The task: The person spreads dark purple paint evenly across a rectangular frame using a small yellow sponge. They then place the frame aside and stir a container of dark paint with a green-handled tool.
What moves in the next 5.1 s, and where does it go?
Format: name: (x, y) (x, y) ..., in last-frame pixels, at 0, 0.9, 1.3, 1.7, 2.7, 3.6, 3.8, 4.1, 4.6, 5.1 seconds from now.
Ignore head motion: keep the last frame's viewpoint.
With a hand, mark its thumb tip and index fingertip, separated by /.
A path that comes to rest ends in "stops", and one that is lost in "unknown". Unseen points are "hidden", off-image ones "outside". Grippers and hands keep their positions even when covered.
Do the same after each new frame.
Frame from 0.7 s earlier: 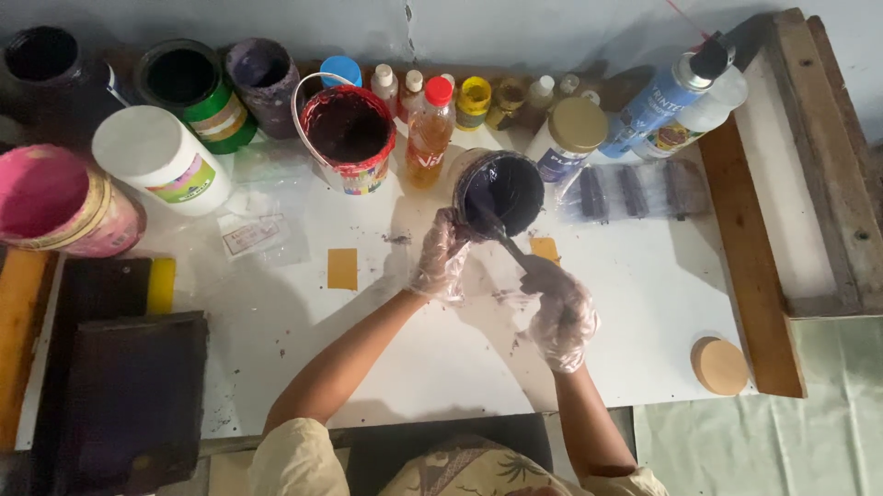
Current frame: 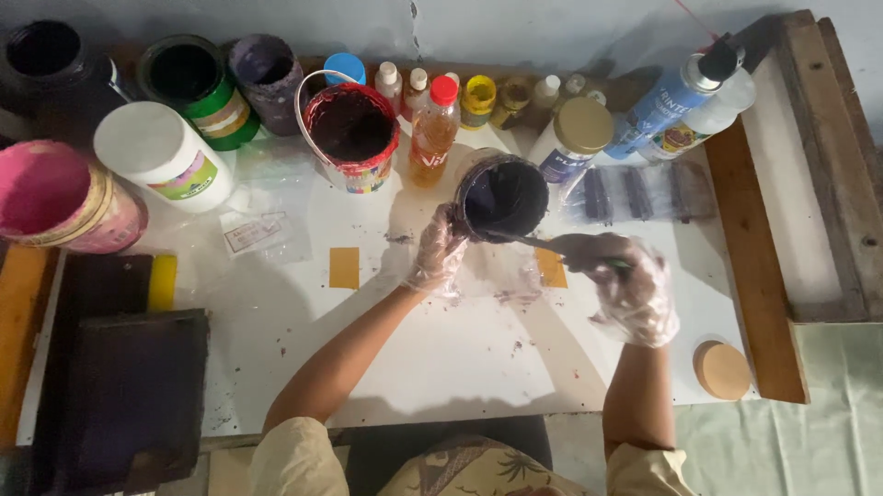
green-handled stirring spatula: (559, 245) (539, 213) (510, 228) (516, 221) (528, 223) (526, 222) (509, 233) (519, 225) (533, 225) (539, 235)
left hand: (476, 233)/(460, 204) (475, 232)/(455, 202) (471, 226)/(454, 194) (476, 228)/(462, 196) (472, 234)/(466, 203) (469, 226)/(463, 202) (472, 228)/(466, 202) (461, 205)/(462, 195) (462, 218)/(461, 202) (464, 228)/(466, 207)
right hand: (586, 263)/(584, 255) (538, 226)/(538, 221) (503, 259)/(495, 252) (505, 287)/(501, 257) (516, 255)/(516, 233) (514, 262)/(515, 253) (495, 266)/(502, 248) (521, 270)/(518, 248) (525, 258)/(534, 223) (533, 256)/(531, 238)

